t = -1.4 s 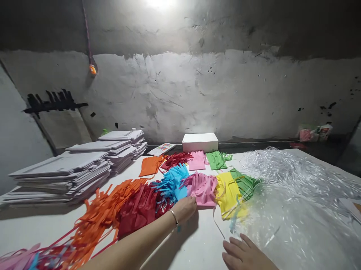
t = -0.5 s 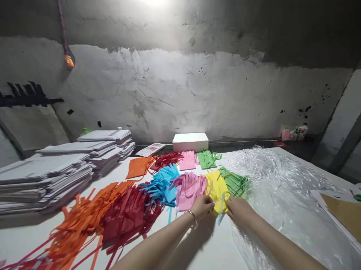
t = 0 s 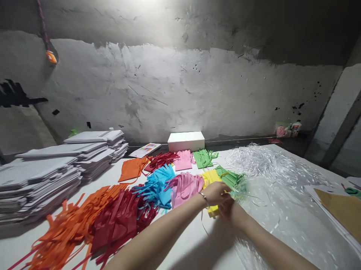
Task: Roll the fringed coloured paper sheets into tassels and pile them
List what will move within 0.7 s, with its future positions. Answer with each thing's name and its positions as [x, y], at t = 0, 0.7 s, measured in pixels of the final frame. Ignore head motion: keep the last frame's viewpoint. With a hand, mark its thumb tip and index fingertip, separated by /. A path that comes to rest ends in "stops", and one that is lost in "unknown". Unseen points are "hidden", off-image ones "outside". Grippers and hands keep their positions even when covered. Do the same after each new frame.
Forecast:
left hand: [232, 201]/[235, 196] [212, 187]/[210, 195]

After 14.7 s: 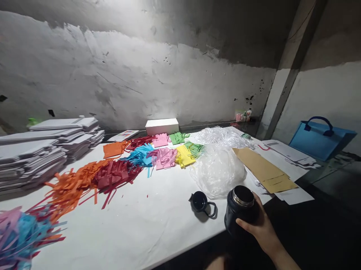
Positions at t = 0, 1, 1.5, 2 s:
black insulated flask: [241, 212] [238, 246] [231, 246] [236, 258]
black flask lid with loop handle: [200, 202] [200, 202] [217, 216] [243, 237]
left hand: [226, 242]/[226, 236] [239, 254]/[233, 239] [221, 246]/[217, 236] outside/[238, 238]
right hand: [238, 216]/[247, 191] [257, 250]/[251, 211] [184, 217]/[183, 206] [253, 269]/[242, 225]

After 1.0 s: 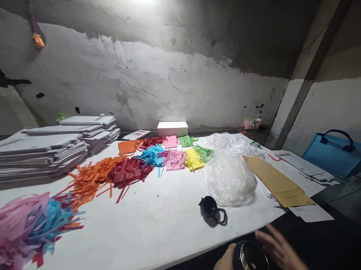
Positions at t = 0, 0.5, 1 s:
black insulated flask: [250, 258] [240, 258] [250, 269]
black flask lid with loop handle: [209, 208] [228, 224] [257, 248]
left hand: [251, 267]/[243, 250] [231, 256]/[226, 245] outside/[250, 249]
right hand: [273, 264]/[264, 222] [194, 219]/[194, 209] outside/[257, 235]

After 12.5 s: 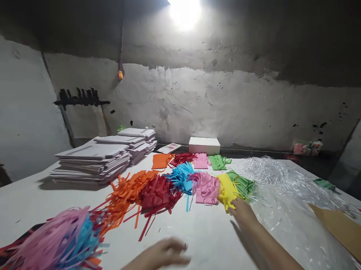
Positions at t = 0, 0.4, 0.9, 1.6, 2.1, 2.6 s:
yellow fringed paper sheet: [227, 191] [228, 186] [228, 183] [232, 184] [250, 186] [264, 226]
left hand: [189, 244]/[195, 231] [230, 206]/[229, 197] [226, 194]/[229, 183] [227, 188]/[228, 186] [219, 187]/[223, 190] [256, 230]/[252, 212]
right hand: [231, 208]/[230, 209] [232, 197]/[231, 200] [235, 195]/[232, 196] [241, 190]/[240, 192] [275, 183]/[276, 186] [273, 229]/[273, 232]

